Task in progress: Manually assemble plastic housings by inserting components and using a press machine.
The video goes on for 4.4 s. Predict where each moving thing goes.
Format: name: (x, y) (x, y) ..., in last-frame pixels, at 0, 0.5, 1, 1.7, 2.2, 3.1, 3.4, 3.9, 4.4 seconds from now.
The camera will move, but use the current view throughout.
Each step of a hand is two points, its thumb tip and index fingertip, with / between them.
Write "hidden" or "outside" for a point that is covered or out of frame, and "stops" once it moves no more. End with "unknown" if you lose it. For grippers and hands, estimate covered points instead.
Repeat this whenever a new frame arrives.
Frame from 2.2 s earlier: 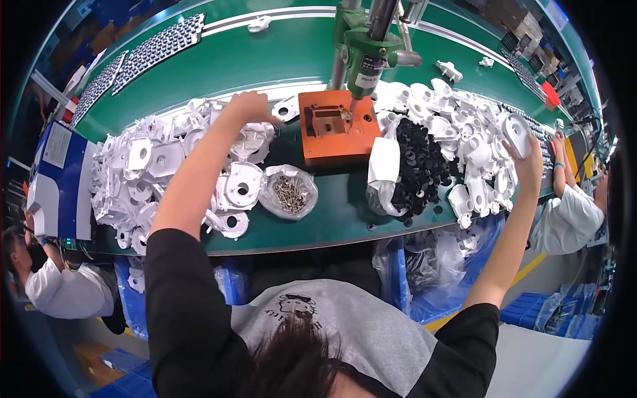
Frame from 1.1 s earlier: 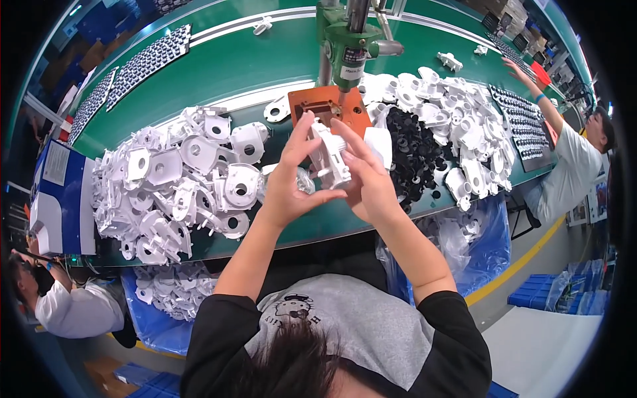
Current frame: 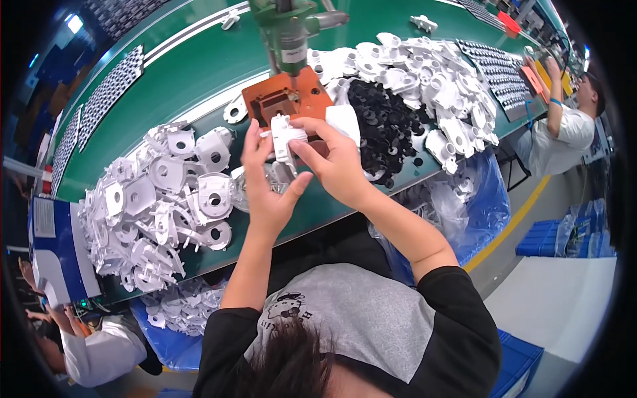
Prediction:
white plastic housing cover: (291, 139) (277, 98) (277, 101) (272, 103) (272, 106) (257, 117) (256, 119) (248, 121) (248, 116)
white plastic housing base: (280, 142) (273, 105) (274, 108) (271, 109) (271, 112) (259, 122) (259, 124) (251, 126) (251, 121)
small black plastic disc: hidden hidden (401, 109) (394, 94) (354, 77) (300, 95) (293, 97) stops
small metal pin: hidden hidden hidden hidden hidden hidden hidden (270, 172) (304, 90)
left hand: (310, 175)/(268, 134) (252, 98)/(242, 92) (254, 95)/(243, 84) (264, 103)/(261, 90) (282, 120)/(270, 103) (275, 117)/(279, 108) (275, 117)/(280, 112) (283, 123)/(276, 107) (300, 140)/(282, 112)
right hand: (294, 146)/(294, 123) (392, 118)/(395, 108) (403, 112)/(403, 108) (397, 93)/(398, 90) (358, 73)/(357, 72) (307, 90)/(317, 77) (276, 187)/(274, 182) (277, 171)/(278, 164) (307, 86)/(309, 88)

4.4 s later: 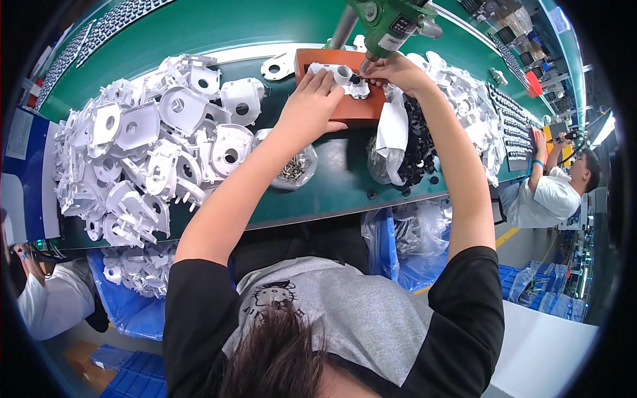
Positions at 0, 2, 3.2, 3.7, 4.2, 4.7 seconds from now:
white plastic housing cover: (341, 80) (377, 82) (361, 23) stops
white plastic housing base: (339, 86) (373, 88) (359, 27) stops
white plastic housing cover: hidden hidden (463, 153) (374, 133) (359, 147) (326, 87)
white plastic housing base: hidden hidden (267, 74) (356, 142) (342, 151) (320, 95)
small metal pin: (361, 76) (347, 73) hidden hidden hidden hidden
left hand: (340, 122)/(335, 88) (342, 80)/(347, 58) (254, 58)/(247, 56) (342, 158)/(342, 129) (344, 171)/(339, 141) (312, 67)/(304, 66)
right hand: (364, 73)/(363, 75) outside (469, 160)/(472, 144) (388, 152)/(389, 127) (372, 157)/(371, 132) (403, 87)/(405, 74)

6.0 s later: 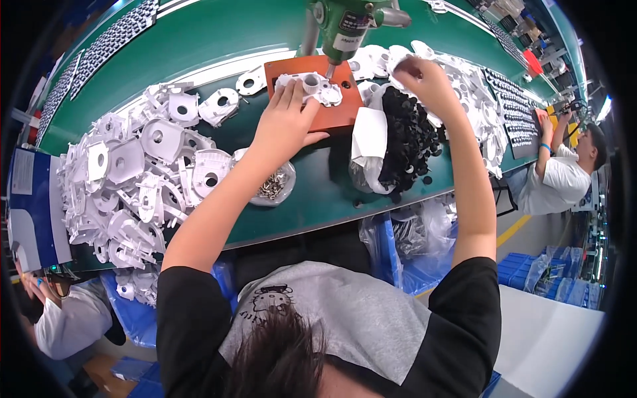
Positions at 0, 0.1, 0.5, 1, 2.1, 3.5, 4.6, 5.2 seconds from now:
small black plastic disc: hidden hidden (404, 105) (326, 80) (328, 85) (323, 85) stops
small metal pin: hidden hidden hidden hidden hidden (341, 85) (329, 82) (320, 84)
left hand: (320, 132)/(307, 99) (320, 131)/(308, 100) (321, 128)/(311, 98) (322, 130)/(312, 100) (321, 116)/(310, 98) (314, 113)/(309, 98) (317, 114)/(311, 98) (313, 132)/(307, 100)
right hand: (393, 77)/(395, 71) (399, 110)/(402, 101) (406, 111)/(402, 100) (333, 78)/(335, 73) (334, 90)/(340, 91) (345, 84)/(347, 87) (334, 78)/(335, 78) outside

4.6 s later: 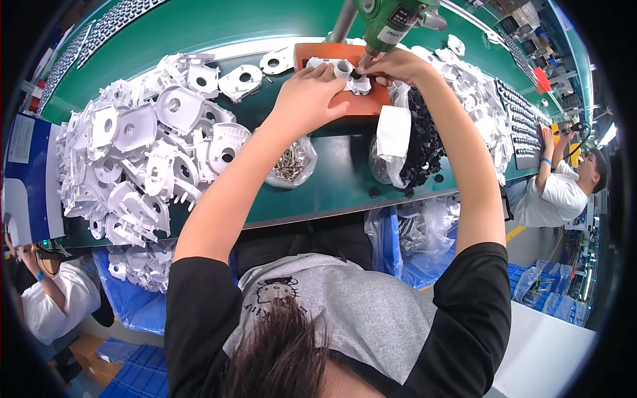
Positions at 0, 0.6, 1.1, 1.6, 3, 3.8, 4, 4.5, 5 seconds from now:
white plastic housing cover: (341, 75) (332, 76) (335, 74) (310, 65) outside stops
white plastic housing base: (340, 81) (332, 82) (335, 81) (307, 72) outside stops
white plastic housing cover: hidden hidden hidden hidden (357, 131) (386, 108) (343, 82) (334, 72) (340, 75)
white plastic housing base: hidden hidden hidden hidden (341, 137) (371, 111) (335, 88) (329, 78) (337, 82)
press lever with red grip: hidden outside (469, 81) outside stops
small black plastic disc: hidden hidden hidden hidden hidden hidden hidden (420, 107) (358, 69)
left hand: (343, 101)/(337, 84) (336, 119)/(334, 86) (342, 113)/(333, 72) (318, 58)/(311, 50) (336, 79)/(339, 83) (356, 139)/(346, 107) (314, 77)/(309, 70) (322, 56)/(317, 54) (326, 68)/(322, 53)
right hand: (360, 68)/(360, 69) outside (529, 178)/(507, 169) (443, 3)/outside (360, 141)/(362, 119) (388, 113)/(403, 95) (406, 118)/(410, 106) (420, 108)/(421, 106) (362, 69)/(361, 66)

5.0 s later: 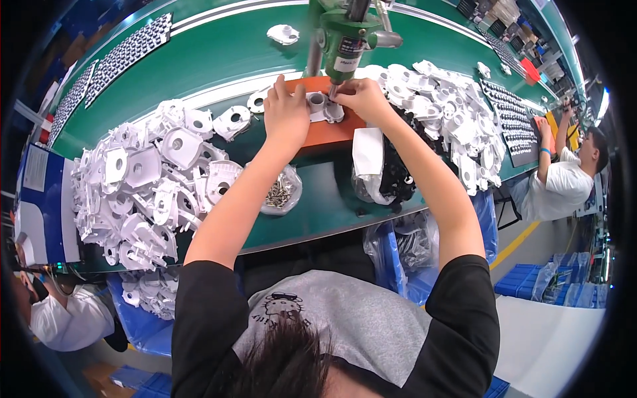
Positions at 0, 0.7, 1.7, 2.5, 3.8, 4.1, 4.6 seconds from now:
white plastic housing cover: (317, 105) (293, 116) (293, 114) (293, 112) (298, 90) (292, 90) (336, 106)
white plastic housing base: (315, 112) (292, 123) (291, 122) (292, 119) (296, 95) (291, 95) (337, 113)
press lever with red grip: (383, 16) hidden hidden hidden (370, 11) (427, 42) (391, 19)
small metal pin: hidden hidden (346, 94) (331, 98) (328, 99) hidden hidden
left hand: (303, 101)/(297, 88) (300, 113)/(303, 107) (321, 122)/(304, 104) (324, 129)/(304, 104) (316, 130)/(296, 99) (301, 129)/(279, 104) (319, 130)/(305, 102)
right hand: (335, 97)/(336, 94) (337, 102)/(341, 102) (354, 105)/(349, 92) (333, 97)/(338, 91) outside (480, 52)/(462, 52) outside

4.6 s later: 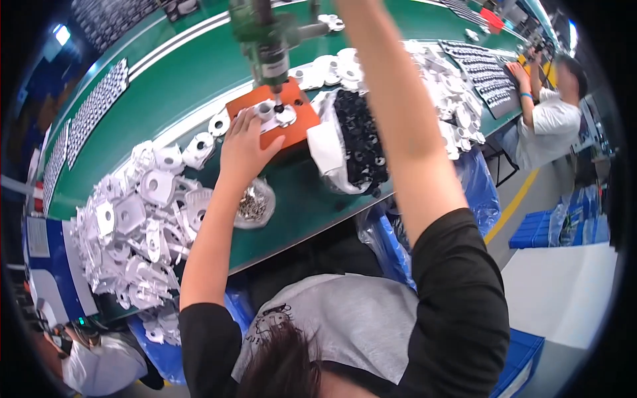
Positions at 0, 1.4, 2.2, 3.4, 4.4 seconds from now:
white plastic housing cover: (267, 114) (180, 69) stops
white plastic housing base: (268, 121) (180, 69) stops
white plastic housing cover: hidden (444, 132) (312, 190) (270, 111) (272, 113)
white plastic housing base: (199, 150) (196, 144) (293, 201) (266, 120) (269, 123)
left hand: (280, 136)/(260, 113) (200, 147)/(186, 119) (284, 189)/(291, 169) (256, 98)/(247, 98) (261, 112)/(237, 87)
right hand: outside (461, 135)/(446, 126) (306, 181)/(306, 155) (363, 93)/(359, 84) (285, 98)/(289, 99)

